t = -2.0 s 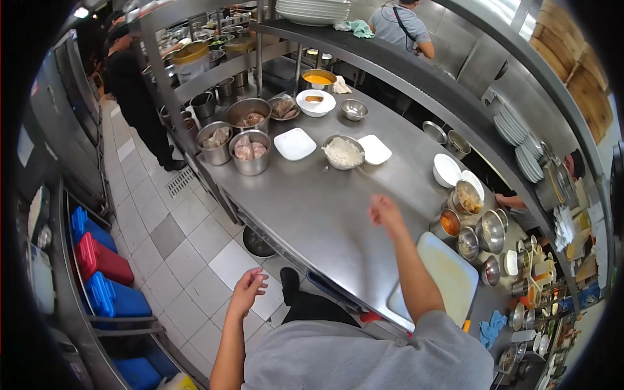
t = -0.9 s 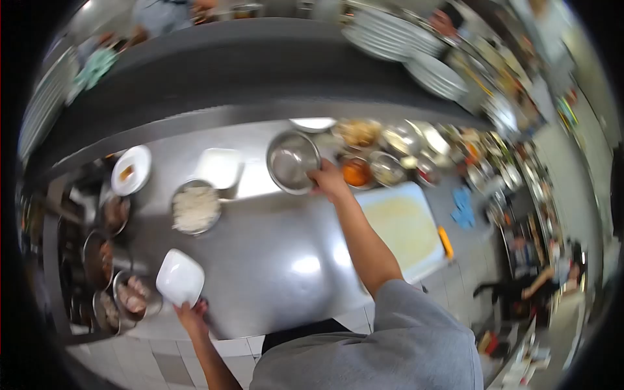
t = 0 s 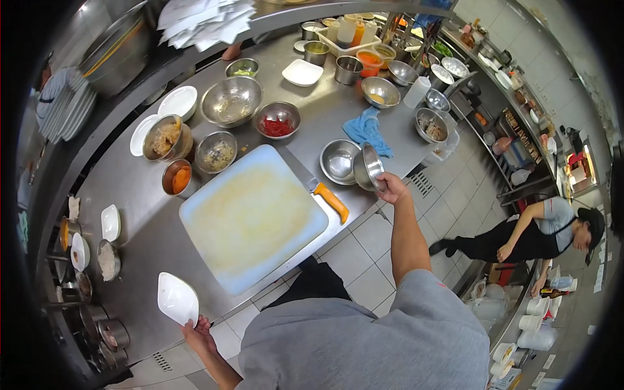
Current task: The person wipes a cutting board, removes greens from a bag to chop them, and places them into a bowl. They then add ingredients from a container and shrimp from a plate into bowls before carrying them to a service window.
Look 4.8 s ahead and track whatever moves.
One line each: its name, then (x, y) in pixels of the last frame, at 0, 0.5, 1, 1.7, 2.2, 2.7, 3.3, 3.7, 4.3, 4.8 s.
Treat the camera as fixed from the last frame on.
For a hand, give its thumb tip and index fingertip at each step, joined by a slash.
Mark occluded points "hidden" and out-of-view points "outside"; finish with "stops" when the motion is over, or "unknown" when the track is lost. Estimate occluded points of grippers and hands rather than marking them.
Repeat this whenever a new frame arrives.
white square dish: (178, 299) (181, 293) (189, 282) (243, 217) (283, 204) (243, 250) outside outside outside hidden
small steel bowl: (369, 167) (331, 167) (362, 161) (427, 111) (457, 89) (450, 88) (245, 369) (232, 376) outside outside
small steel bowl: (339, 161) (344, 169) (370, 162) hidden hidden hidden hidden hidden hidden hidden
left hand: (189, 321)/(184, 314) (200, 310)/(193, 302) (207, 297)/(197, 284) (241, 248)/(235, 237) (273, 242)/(256, 236) (255, 282)/(239, 277) outside outside outside unknown
right hand: (378, 177)/(374, 174) (358, 167)/(357, 161) (380, 171)/(380, 160) (380, 150)/(381, 141) (456, 106)/(456, 105) (452, 94)/(451, 97) (251, 324)/(241, 322) (237, 346)/(235, 339) outside outside

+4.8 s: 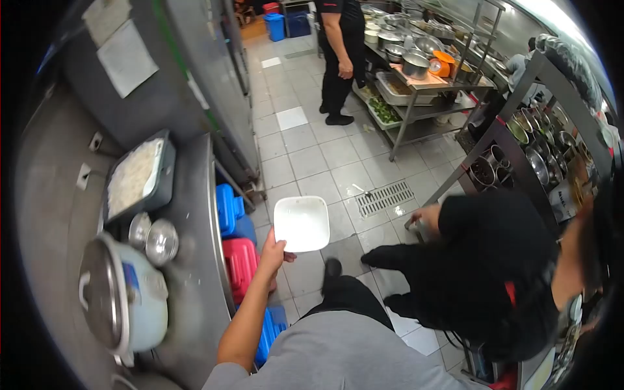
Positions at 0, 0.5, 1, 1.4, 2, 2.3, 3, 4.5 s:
white square dish: (301, 223) (267, 132) (264, 49) (264, 33) (250, 37) (256, 17) (250, 21) (242, 5)
small steel bowl: (408, 285) (361, 221) (334, 126) (311, 91) (289, 41) (303, 43) (269, 12) outside
left hand: (284, 243)/(283, 227) (259, 152)/(262, 149) (258, 62)/(261, 62) (259, 44)/(261, 43) (248, 43)/(248, 45) (253, 23)/(254, 24) (248, 25)/(248, 26) (239, 7)/(239, 8)
right hand: (416, 258)/(419, 254) (368, 222)/(369, 222) (340, 124)/(345, 124) (314, 89)/(318, 90) (293, 38)/(296, 39) (306, 41)/(305, 42) (271, 10)/(272, 11) outside

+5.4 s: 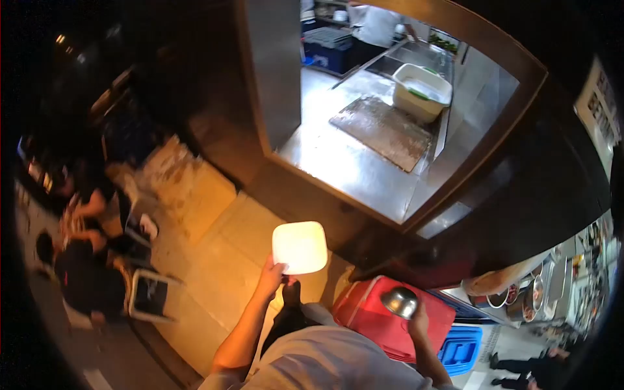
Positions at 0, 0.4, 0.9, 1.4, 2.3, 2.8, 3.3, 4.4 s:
white square dish: (299, 248) (343, 124) (364, 115) (371, 128) hidden hidden hidden hidden
small steel bowl: (400, 302) (413, 320) (412, 334) (392, 338) outside outside outside (537, 275)
left hand: (284, 263)/(285, 251) (329, 133)/(334, 133) (356, 124)/(357, 127) (304, 291)/(307, 290) (431, 373)/(433, 361) (475, 380)/(479, 375) (507, 376)/(508, 367) (538, 278)/(533, 275)
right hand: (411, 312)/(420, 295) (413, 335)/(425, 328) (395, 340)/(412, 343) (386, 355)/(396, 348) outside outside outside (556, 288)/(553, 285)

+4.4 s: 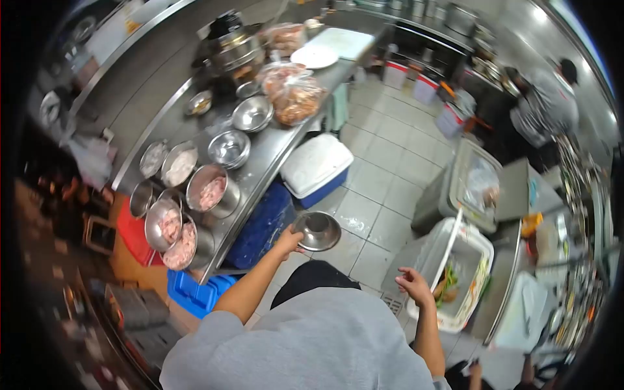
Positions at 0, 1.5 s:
small steel bowl: (316, 231) (328, 158)
left hand: (302, 236)/(302, 228) (330, 167)/(328, 169)
right hand: (396, 280)/(399, 271) (319, 145)/(314, 139)

